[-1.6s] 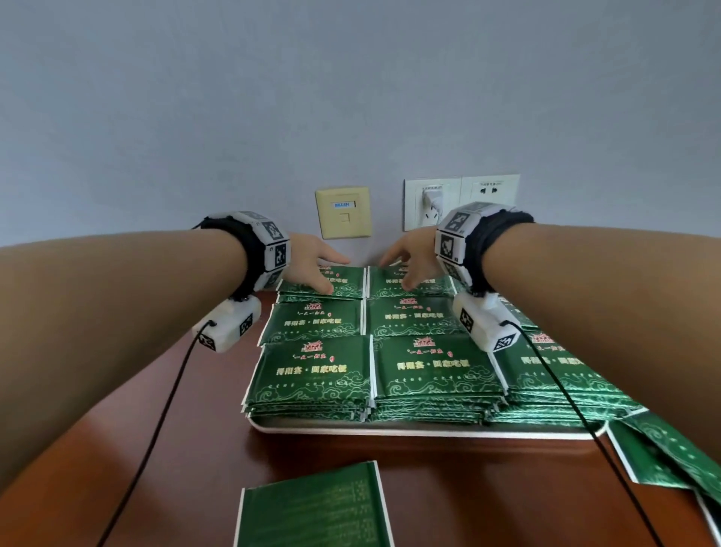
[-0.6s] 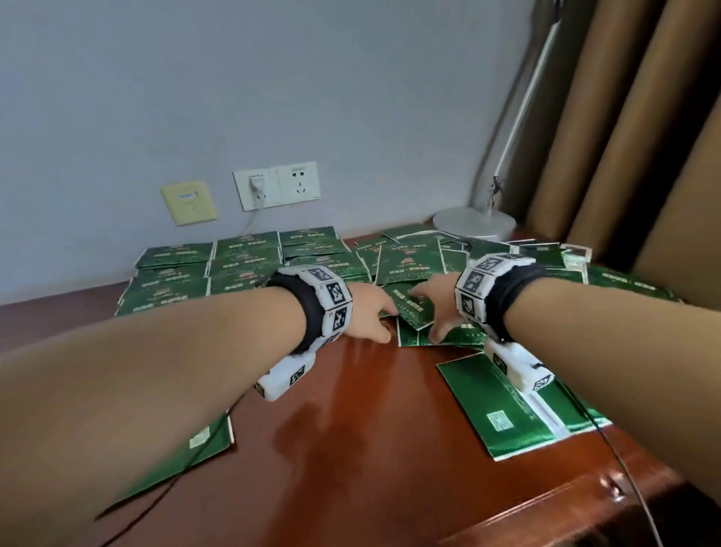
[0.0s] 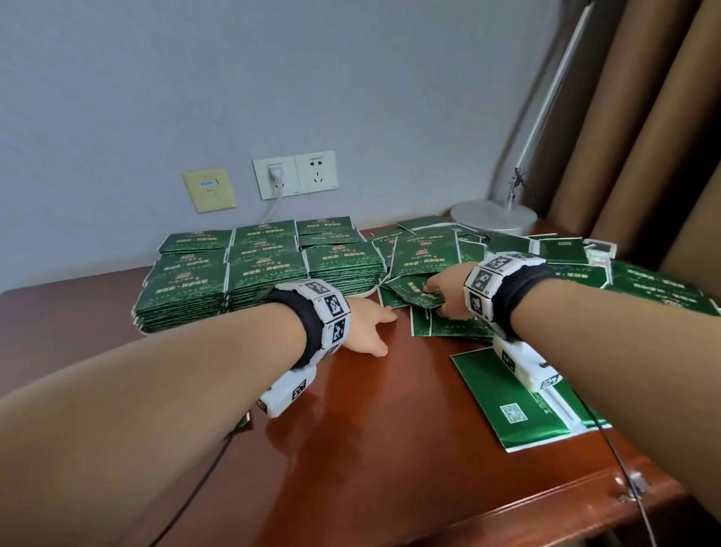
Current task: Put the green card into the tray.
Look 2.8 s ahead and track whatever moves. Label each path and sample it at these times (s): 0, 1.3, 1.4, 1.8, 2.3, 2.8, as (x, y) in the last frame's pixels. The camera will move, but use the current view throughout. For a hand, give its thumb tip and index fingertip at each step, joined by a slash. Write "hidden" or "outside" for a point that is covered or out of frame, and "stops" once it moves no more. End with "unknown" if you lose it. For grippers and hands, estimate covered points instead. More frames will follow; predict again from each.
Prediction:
green card: hidden (218, 389) (218, 387) (213, 385) (210, 375) (205, 408)
green card: (415, 291) (296, 362) (302, 358) (288, 343) (300, 355) (297, 351)
left hand: (386, 345)/(397, 306) (205, 394)/(223, 361) (205, 394)/(223, 363) (195, 378)/(203, 336) (192, 373)/(180, 330) (196, 457)/(201, 367)
right hand: (442, 306)/(431, 288) (265, 402)/(297, 349) (283, 397)/(306, 342) (275, 370)/(282, 339) (276, 386)/(288, 335) (275, 380)/(295, 334)

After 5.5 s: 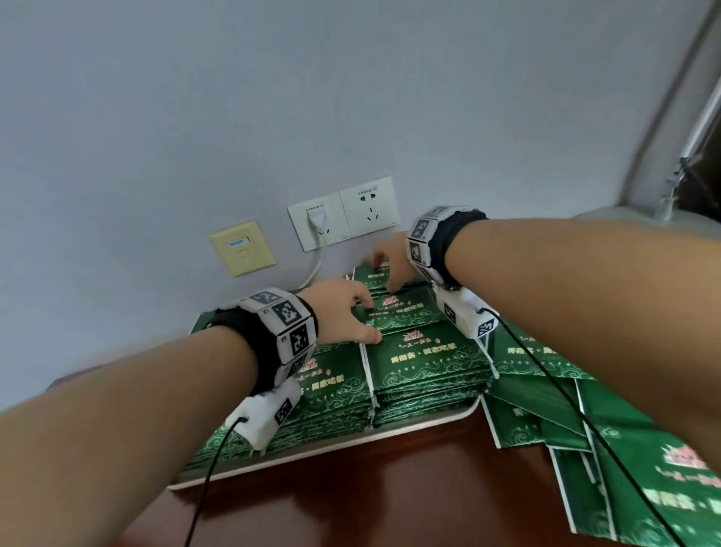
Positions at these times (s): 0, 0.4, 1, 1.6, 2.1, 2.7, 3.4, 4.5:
green card: (659, 465) (659, 465) (659, 465) (668, 541) outside outside outside outside
green card: outside outside outside outside outside outside (449, 526) (397, 544)
left hand: (383, 335)/(373, 304) (396, 327)/(388, 299) outside/(667, 502) outside outside outside outside/(304, 523) outside

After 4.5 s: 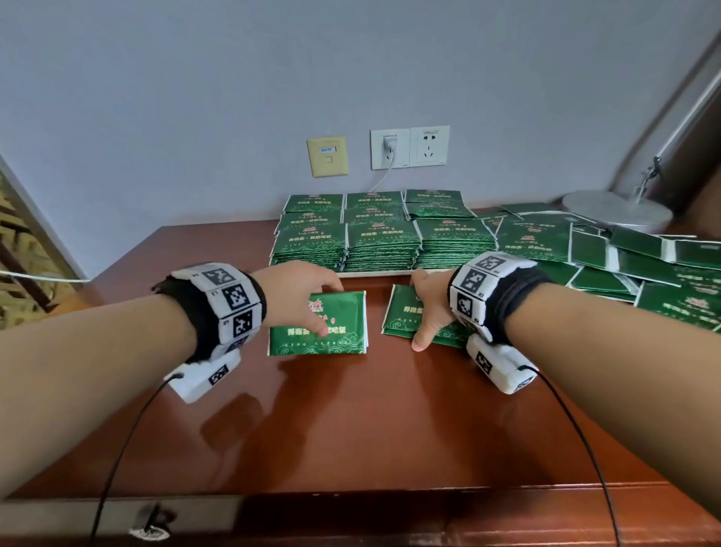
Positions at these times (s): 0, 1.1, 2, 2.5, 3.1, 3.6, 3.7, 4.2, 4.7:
green card: (321, 324) (305, 265) (315, 228) (318, 229) (309, 235) stops
green card: (421, 316) (393, 287) (367, 224) (370, 228) (380, 228) stops
green card: hidden hidden hidden hidden hidden (566, 308) (566, 308) (558, 311) (524, 324)
left hand: (332, 332)/(344, 289) (313, 298)/(316, 236) (320, 260)/(330, 212) (323, 261)/(325, 222) (367, 254)/(374, 210) (518, 290)/(525, 268) (534, 306)/(544, 285) (533, 328)/(541, 308) (490, 327)/(509, 315)
right hand: (415, 350)/(423, 289) (412, 320)/(397, 273) (374, 254)/(362, 206) (384, 248)/(362, 220) (422, 246)/(401, 209) (595, 297)/(577, 256) (611, 309)/(590, 267) (580, 303)/(562, 298) (534, 312)/(526, 316)

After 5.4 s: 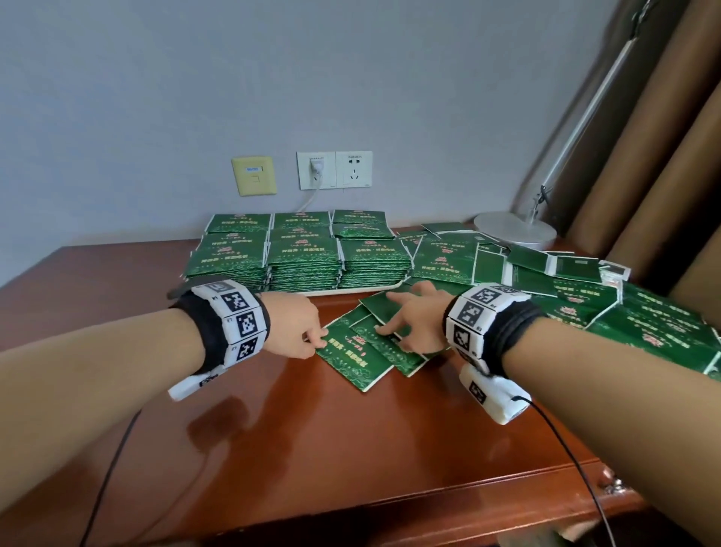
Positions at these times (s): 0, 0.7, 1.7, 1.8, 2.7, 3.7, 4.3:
green card: (355, 353) (270, 360) (239, 364) (243, 364) (236, 357) (240, 357) (307, 291)
green card: (397, 344) (361, 334) (328, 355) (329, 355) (318, 323) (316, 345) (364, 237)
left hand: (313, 347)/(317, 352) (253, 363)/(215, 362) (237, 396)/(253, 311) (241, 395)/(256, 312) (239, 371)/(243, 332) (243, 389)/(240, 335) (309, 321)/(310, 263)
right hand: (403, 338)/(373, 332) (340, 355)/(381, 321) (301, 372)/(344, 341) (303, 378)/(343, 344) (315, 340)/(300, 308) (312, 392)/(312, 318) (367, 277)/(380, 230)

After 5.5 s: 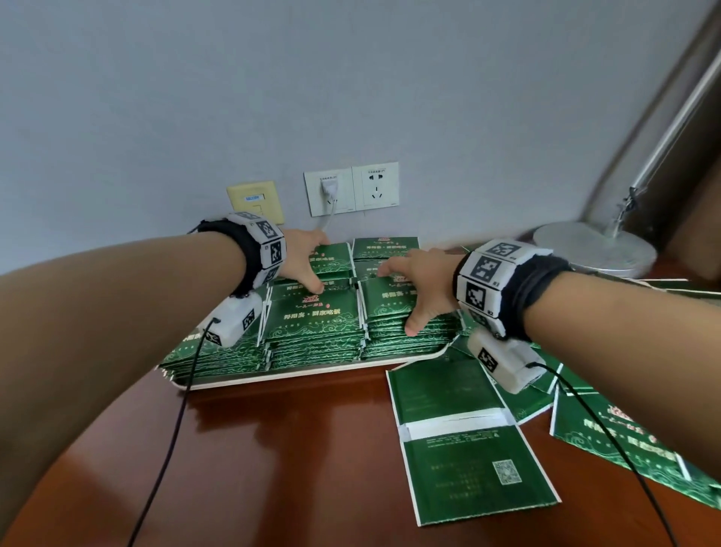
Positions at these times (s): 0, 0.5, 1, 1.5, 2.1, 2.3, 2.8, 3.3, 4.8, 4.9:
green card: (327, 259) (321, 272) (315, 277) stops
green card: (464, 434) (464, 434) (464, 434) (461, 434) (250, 479) (237, 493) (244, 489) (234, 476) (215, 502) (215, 503)
green card: hidden hidden hidden hidden (336, 457) (320, 453) (327, 470) (339, 475) (337, 416) (331, 417)
left hand: (323, 294)/(324, 242) (319, 288)/(327, 265) (322, 291)/(335, 271) (442, 513)/(451, 467) (215, 510)/(167, 536) (205, 518)/(143, 543) (212, 514)/(169, 532) (224, 447)/(186, 478) outside/(232, 437) outside/(230, 451)
right hand: (407, 337)/(381, 273) (405, 338)/(380, 274) (425, 370)/(412, 280) (488, 479)/(505, 420) (343, 531)/(338, 460) (326, 516)/(328, 458) (335, 510)/(379, 478) (293, 472)/(363, 450) (337, 474)/(356, 393) (335, 452)/(352, 403)

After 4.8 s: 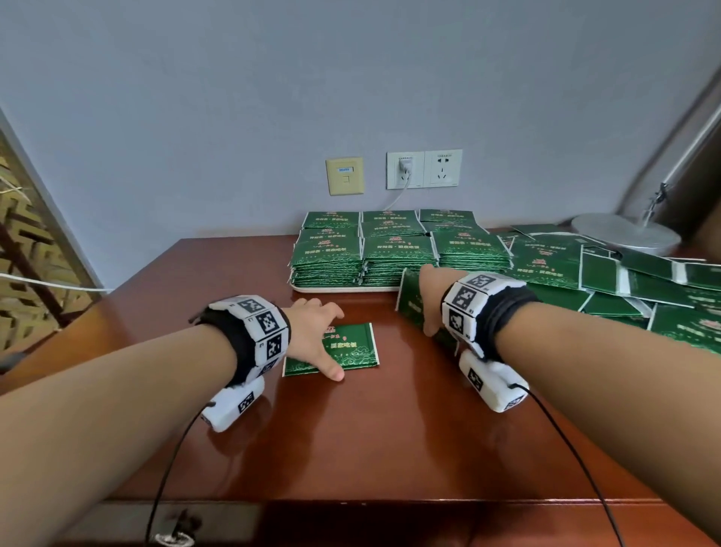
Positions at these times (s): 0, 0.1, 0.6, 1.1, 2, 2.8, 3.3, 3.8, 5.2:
green card: (335, 348) (335, 348) (335, 355) (350, 281) (340, 214) (339, 230) stops
green card: (419, 305) (415, 306) (410, 324) (419, 285) (449, 216) (448, 229) (456, 224) stops
green card: hidden hidden hidden hidden (546, 296) (546, 296) (546, 296) (546, 296) (431, 331)
green card: hidden hidden hidden hidden (606, 332) (606, 332) (606, 332) (606, 332) (496, 346)
left hand: (344, 379)/(342, 316) (343, 378)/(341, 324) (345, 383)/(344, 331) (354, 322)/(360, 254) (339, 238)/(350, 205) (339, 236)/(353, 226) (356, 224)/(364, 210) (525, 267)/(528, 272) (459, 412)/(462, 370)
right hand: (420, 337)/(432, 294) (419, 324)/(429, 301) (410, 333)/(414, 303) (429, 325)/(419, 264) (452, 232)/(436, 205) (440, 232)/(434, 232) (449, 217)/(442, 217) (574, 284)/(546, 269) (500, 359)/(480, 364)

